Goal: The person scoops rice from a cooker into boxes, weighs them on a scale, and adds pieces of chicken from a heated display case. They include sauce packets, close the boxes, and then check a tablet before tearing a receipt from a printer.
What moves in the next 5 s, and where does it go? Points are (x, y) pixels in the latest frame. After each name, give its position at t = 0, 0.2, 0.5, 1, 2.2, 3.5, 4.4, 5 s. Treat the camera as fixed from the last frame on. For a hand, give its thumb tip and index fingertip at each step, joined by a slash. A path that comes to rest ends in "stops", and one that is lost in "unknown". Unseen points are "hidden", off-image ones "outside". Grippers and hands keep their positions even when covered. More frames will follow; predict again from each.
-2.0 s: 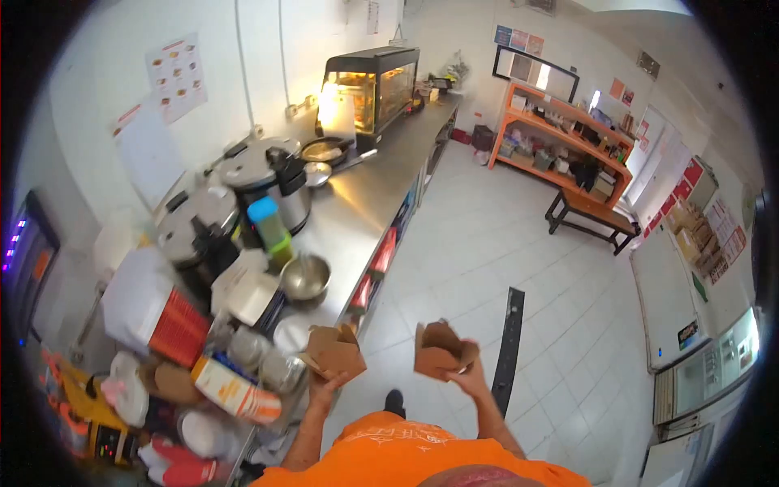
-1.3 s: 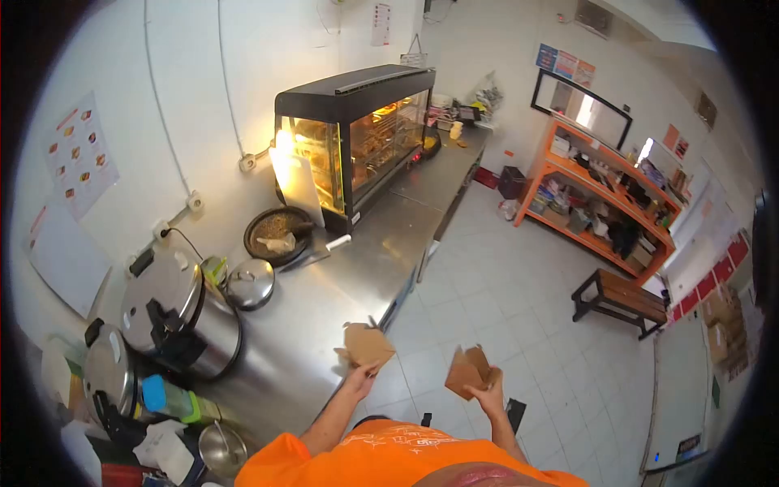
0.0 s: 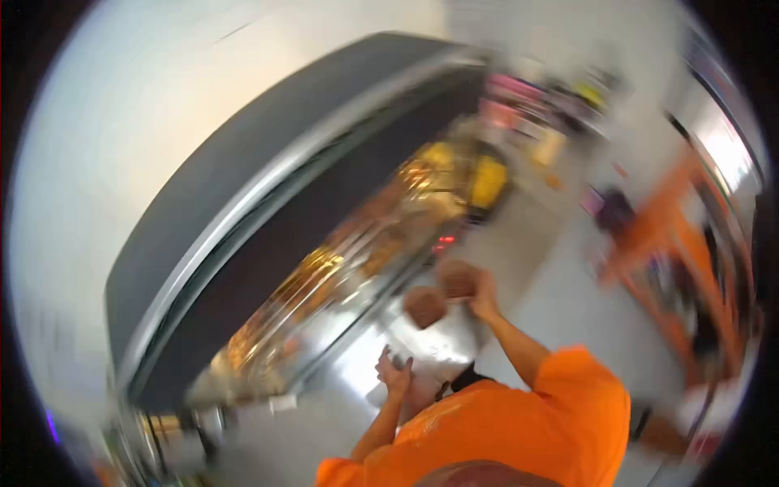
left hand: (412, 358)/(388, 343) (325, 416)/(309, 417) (225, 406)/(216, 404) (245, 418)/(241, 419) (650, 383)/(649, 379) (737, 301)/(736, 301) (734, 313)/(736, 297) (737, 291)/(731, 279)
right hand: (471, 298)/(475, 272) (463, 321)/(470, 297) (427, 353)/(428, 335) (404, 402)/(397, 392) (630, 391)/(628, 383) (731, 287)/(735, 283) (739, 343)/(736, 345) (737, 311)/(735, 314)

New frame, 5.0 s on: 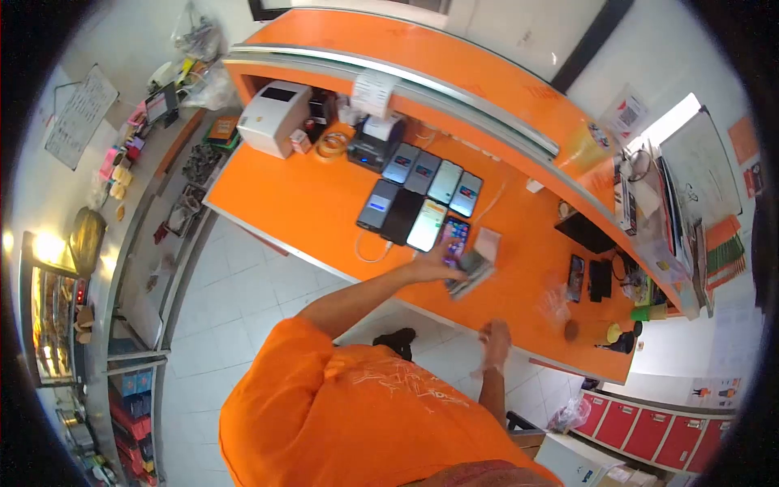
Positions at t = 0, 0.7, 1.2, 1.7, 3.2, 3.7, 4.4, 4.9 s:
brown paper box of rice: (84, 317) (84, 317) (84, 317) (84, 317) (81, 314) (86, 306) (86, 286) (86, 286)
small silver digital scale: (469, 273) (172, 330) (114, 317) (98, 299) (98, 293) stops
left hand: (461, 280)/(453, 242) (159, 337)/(171, 327) (105, 315)/(113, 325) (98, 302)/(90, 296) (80, 322)/(87, 328) (86, 317)/(89, 317) (81, 298)/(84, 301) (85, 335)/(81, 334)
right hand: (495, 321)/(491, 323) (202, 285)/(211, 278) (115, 250)/(118, 248) (91, 271)/(95, 268) (94, 305)/(94, 303) (92, 309)/(93, 300) (96, 288)/(101, 283) (102, 271)/(108, 267)

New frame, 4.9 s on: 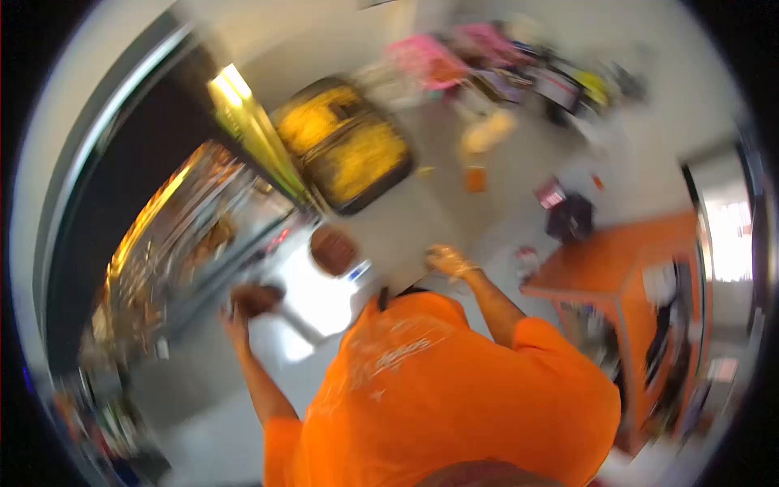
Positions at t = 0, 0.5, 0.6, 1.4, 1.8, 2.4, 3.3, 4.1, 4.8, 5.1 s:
sliding glass door: (219, 225) hidden hidden hidden hidden hidden (210, 211) (178, 258) (161, 262) (161, 262)
left hand: (243, 307)/(230, 299) (272, 241)/(246, 234) (319, 234)/(295, 219) (562, 328)/(562, 320) (470, 299)/(469, 293) (397, 235)/(382, 225) (243, 180)/(213, 182) (185, 276)/(154, 293) (222, 368)/(206, 369) (219, 363)/(203, 363)
right hand: (430, 261)/(430, 252) (484, 351)/(488, 346) (492, 365)/(495, 360) (522, 398)/(521, 396) (522, 378)/(520, 377) (536, 320)/(535, 319) (463, 212)/(460, 211) (174, 250)/(170, 245) (142, 176)/(142, 168) (140, 172)/(141, 166)

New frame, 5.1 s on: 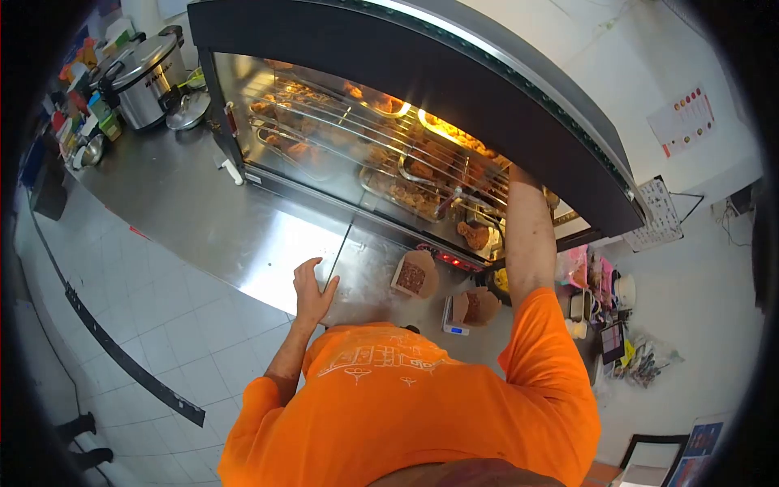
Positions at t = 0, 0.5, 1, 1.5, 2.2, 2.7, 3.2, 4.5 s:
brown paper box of rice: (415, 275) (415, 275) (415, 275) (415, 275) (415, 275) (415, 275) (415, 275) (473, 309)
brown paper box of rice: (473, 307) (473, 307) (473, 307) (473, 307) (472, 308) (437, 320) (339, 294) (337, 295)
handful of fried chicken pieces: hidden (536, 199) (485, 309) (485, 309) (458, 316) (435, 321) (338, 296) (337, 296)
left hand: (336, 280)/(320, 261) (349, 301)/(336, 283) (406, 315)/(400, 303) (462, 324)/(450, 320) (473, 303)/(458, 307) (416, 318)/(417, 315) (329, 296)/(317, 295) (463, 309)/(451, 312)
right hand: (495, 130)/(497, 127) (540, 190)/(539, 188) (475, 307)/(478, 311) (514, 306)/(510, 301) (529, 261)/(530, 254) (501, 144)/(505, 131) (493, 129)/(498, 125) (521, 158)/(513, 160)

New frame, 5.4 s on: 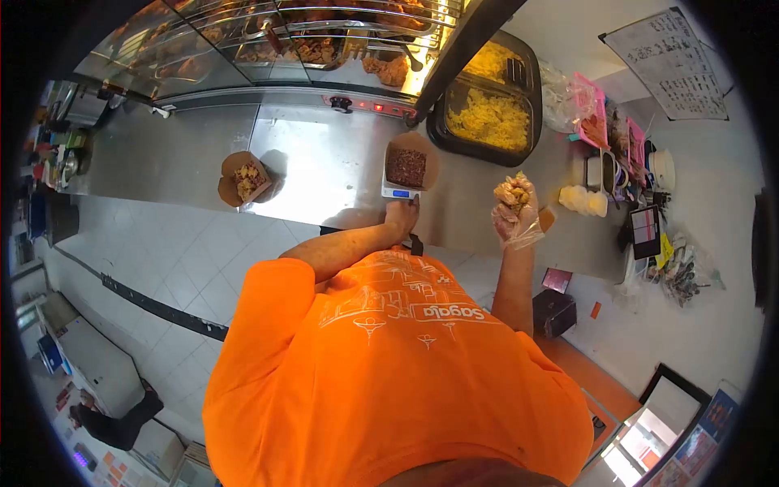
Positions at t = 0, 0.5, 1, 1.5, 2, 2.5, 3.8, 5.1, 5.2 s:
handful of fried chicken pieces: (514, 191) (425, 163) (410, 174) stops
handful of fried chicken pieces: hidden hidden hidden hidden hidden hidden hidden (232, 125) (278, 48)
left hand: (407, 216)/(415, 195) (343, 222)/(339, 205) (301, 224)/(300, 212) (297, 214)/(296, 202) (280, 216)/(280, 205) (226, 187)/(235, 187) (223, 195)/(232, 196) (214, 206)/(229, 203) (214, 206)/(229, 204)
right hand: (521, 179)/(520, 183) (416, 139)/(417, 151) (412, 166)/(412, 164) (420, 170)/(417, 160) (417, 165)/(424, 165) (417, 155)/(430, 153) outside (235, 115)/(238, 114) (274, 39)/(278, 39)

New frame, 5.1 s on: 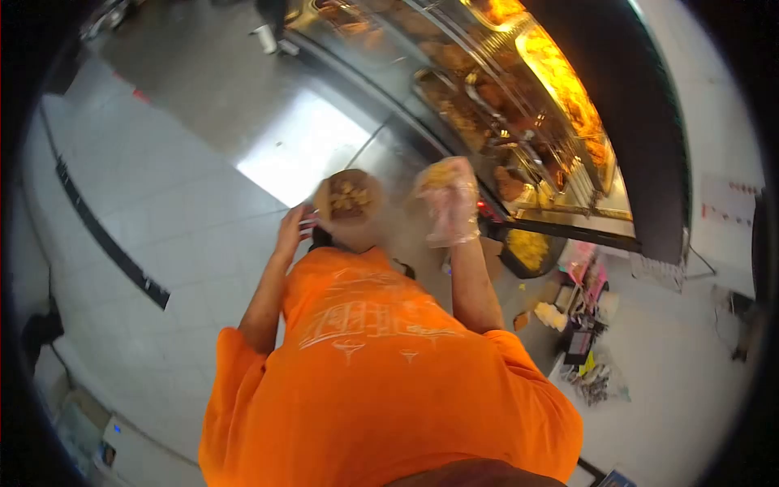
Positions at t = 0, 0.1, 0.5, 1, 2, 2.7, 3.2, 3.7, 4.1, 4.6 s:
brown paper box of rice: (348, 200) (348, 200) (348, 200) (348, 200) (362, 202) (378, 202) (408, 201) (465, 250) (504, 301) (493, 298)
handful of fried chicken pieces: (349, 198) (349, 198) (349, 198) (349, 198) hidden hidden (411, 204) (463, 250) (500, 303) (490, 299)
handful of fried chicken pieces: (438, 178) (538, 177) hidden hidden (362, 200) (380, 203) (411, 206) (459, 253) (499, 305) (489, 302)
left hand: (301, 204)/(311, 207) (299, 204)/(310, 208) (298, 210)/(308, 213) (285, 228)/(296, 227) (332, 194)/(342, 189) (348, 190)/(360, 189) (385, 189)/(396, 189) (471, 235)/(467, 234) (512, 291)/(507, 291) (476, 256)/(464, 232)
right hand: (455, 176)/(451, 173) (545, 171)/(541, 168) (607, 101)/(607, 97) (580, 55)/(576, 52) (367, 203)/(360, 189) (389, 205)/(377, 200) (528, 253)/(529, 252) (521, 311)/(519, 312) (518, 344)/(516, 344) (523, 333)/(524, 334)

